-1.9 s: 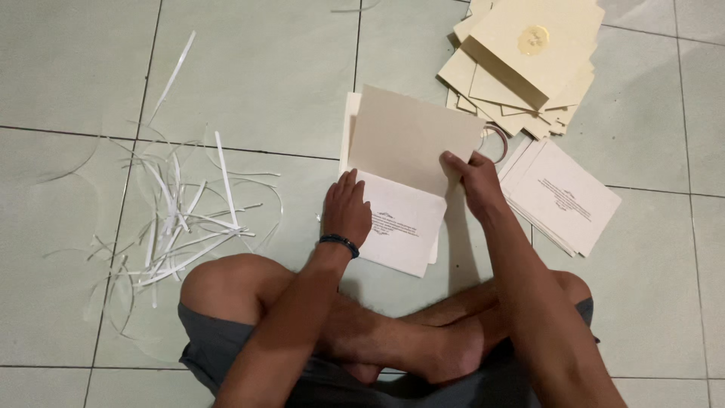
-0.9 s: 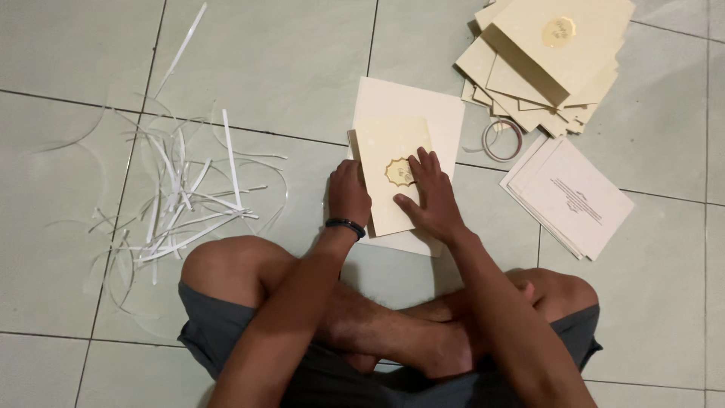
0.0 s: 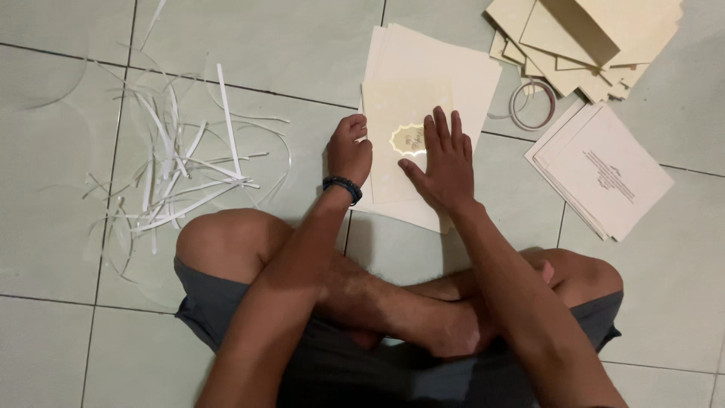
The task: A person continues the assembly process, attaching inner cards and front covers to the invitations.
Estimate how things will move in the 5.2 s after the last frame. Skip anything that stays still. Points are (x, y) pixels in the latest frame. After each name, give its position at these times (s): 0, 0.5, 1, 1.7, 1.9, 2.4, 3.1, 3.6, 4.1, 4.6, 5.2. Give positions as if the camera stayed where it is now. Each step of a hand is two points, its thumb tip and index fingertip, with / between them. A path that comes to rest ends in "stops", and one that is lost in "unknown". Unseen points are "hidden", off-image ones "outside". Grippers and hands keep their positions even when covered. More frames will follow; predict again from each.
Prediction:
cream invitation cover with gold emblem: (410, 141) (409, 140) (408, 140) (406, 127) (407, 118) (404, 128) (409, 130) (411, 129) (409, 138) (412, 135) (502, 50)
left hand: (365, 149)/(364, 122) (363, 149)/(364, 122) (367, 154)/(363, 124) (396, 171)/(409, 141) (422, 184)/(426, 144) (423, 187)/(426, 151) (423, 190)/(425, 151) (423, 186)/(425, 149) (385, 182)/(381, 169) (378, 197)/(364, 182) (370, 171)/(360, 163)
right hand: (402, 167)/(428, 125) (398, 167)/(424, 127) (398, 171)/(421, 130) (404, 174)/(420, 130) (425, 162)/(428, 126) (448, 140)/(455, 146) (451, 109)/(463, 113) (463, 198)/(470, 197) (449, 201)/(466, 203) (443, 201)/(475, 196) (602, 55)/(624, 55)

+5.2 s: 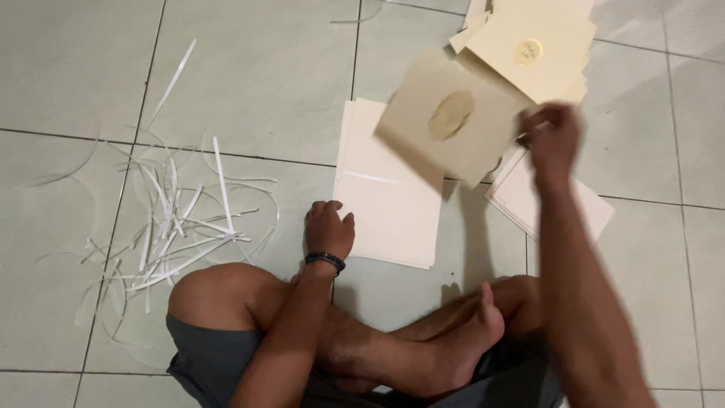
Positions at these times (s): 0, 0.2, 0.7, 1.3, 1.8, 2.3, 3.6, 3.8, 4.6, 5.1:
cream invitation cover with gold emblem: (451, 116) (524, 68) (504, 83) stops
white tape backing strip: (385, 181) (385, 181) (385, 181) (385, 181) (385, 181) (385, 181) (384, 179) (364, 176) hidden hidden
left hand: (350, 221)/(341, 214) (349, 221)/(342, 212) (350, 222)/(345, 217) (352, 222)/(345, 217) (354, 235)/(346, 218) (352, 238)/(345, 218) (368, 247)/(364, 220) (370, 247)/(363, 219) (376, 250)/(374, 219) (376, 253)/(373, 220)
right hand: (525, 116)/(542, 115) (609, 91)/(632, 95) (438, 201)/(450, 185) (440, 202)/(443, 189) (434, 196)/(437, 192) (435, 194)/(437, 195) (434, 196)/(438, 194) (382, 175)/(390, 170) (396, 150)/(405, 119) (402, 146)/(409, 114)

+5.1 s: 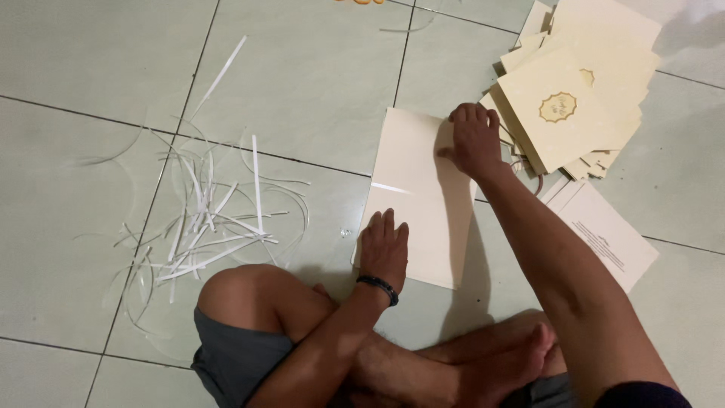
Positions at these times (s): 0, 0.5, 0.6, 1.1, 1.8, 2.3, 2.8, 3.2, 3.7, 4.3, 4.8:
cream invitation cover with gold emblem: (419, 195) (420, 197) (420, 203) (418, 217) (424, 225) (423, 224) (424, 223) (429, 195) (431, 192) (435, 195) (445, 188)
white printed inner card: (608, 236) (608, 236) (608, 236) (608, 236) (608, 236) (608, 236) (608, 236) (608, 236) (602, 234) (647, 255) (450, 240)
left hand: (404, 266)/(404, 232) (400, 257)/(411, 226) (398, 255)/(410, 225) (415, 242)/(409, 245) (406, 256)/(398, 255) (395, 265)/(385, 262) (411, 263)/(399, 258) (406, 264)/(410, 226) (400, 261)/(411, 224) (408, 247)/(413, 228) (386, 201)/(393, 202)
right hand: (442, 160)/(454, 127) (447, 153)/(443, 184) (453, 196)/(445, 185) (403, 224)/(414, 194) (423, 221)/(426, 197) (383, 215)/(387, 189) (499, 243)/(474, 210) (476, 193)/(476, 196) (599, 239)/(658, 251) (697, 286)/(697, 290) (490, 240)/(492, 238)

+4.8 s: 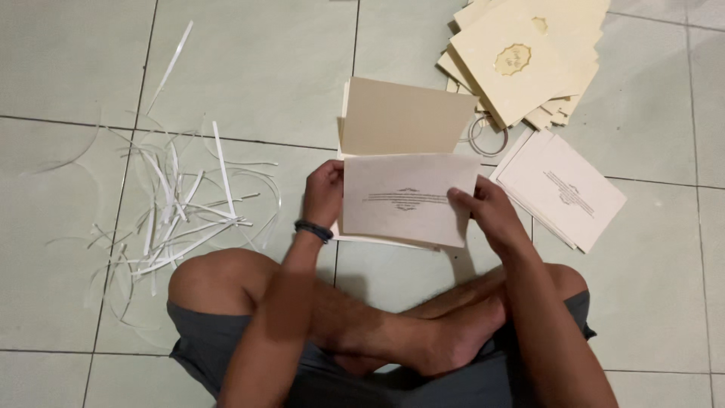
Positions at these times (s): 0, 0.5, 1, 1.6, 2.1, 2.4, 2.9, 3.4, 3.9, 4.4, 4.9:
white printed inner card: (408, 199) (395, 208) (390, 204) stops
left hand: (348, 172)/(356, 172) (353, 177)/(349, 175) (342, 176)/(342, 174) stops
right hand: (449, 195)/(452, 195) (442, 191)/(444, 195) (436, 187)/(439, 193) stops

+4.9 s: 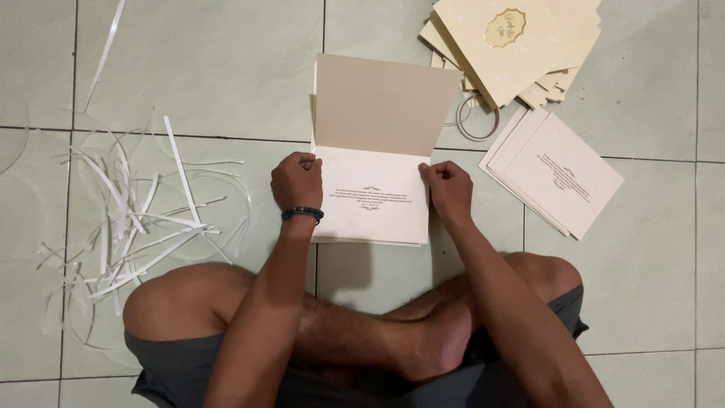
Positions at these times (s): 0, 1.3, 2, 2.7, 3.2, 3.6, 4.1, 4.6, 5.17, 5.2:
cream invitation cover with gold emblem: (375, 145) (374, 146) (406, 126) (384, 147) (368, 159) (368, 158) (369, 159) (365, 154) (370, 156) (370, 156)
white printed inner card: (370, 196) (369, 197) (366, 164) (339, 142) hidden hidden hidden hidden hidden hidden
left hand: (317, 171)/(314, 167) (353, 184)/(352, 164) (356, 194)/(349, 167) (354, 213)/(358, 202) (336, 194)/(329, 165) (338, 190)/(329, 161) (333, 188)/(330, 160) (381, 210)/(382, 178) stops
right hand: (424, 174)/(427, 180) (382, 197)/(376, 174) (460, 134)/(470, 124) (387, 184)/(405, 137) (369, 191)/(383, 152) (367, 193)/(384, 149) (366, 193)/(384, 150) (379, 190)/(381, 152) (407, 128)/(416, 130) (407, 123)/(414, 126)

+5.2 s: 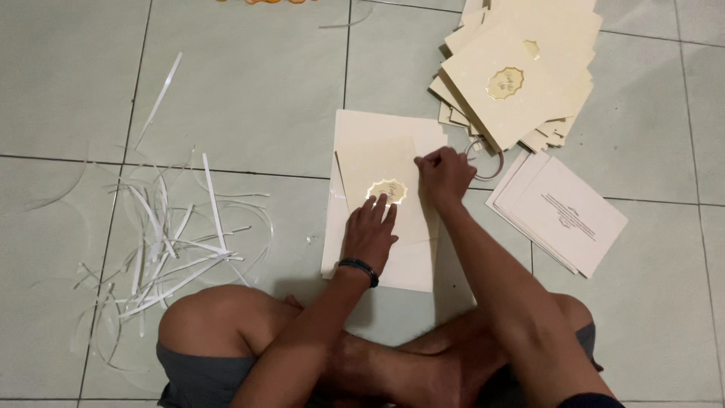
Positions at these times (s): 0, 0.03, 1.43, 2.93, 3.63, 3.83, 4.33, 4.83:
cream invitation cover with gold emblem: (385, 193) (385, 193) (393, 190) (525, 71) stops
left hand: (397, 245)/(395, 215) (397, 246)/(395, 215) (374, 229)/(375, 214) (358, 234)/(346, 210) (359, 234)/(347, 211) (358, 234)/(347, 211) (357, 234)/(349, 212) (391, 264)/(382, 231)
right hand: (419, 168)/(427, 170) (419, 164)/(426, 166) (451, 217)/(459, 200) (435, 217)/(437, 212) (431, 216)/(438, 214) (432, 218)/(435, 218) (441, 216)/(441, 214) (441, 221)/(444, 211)

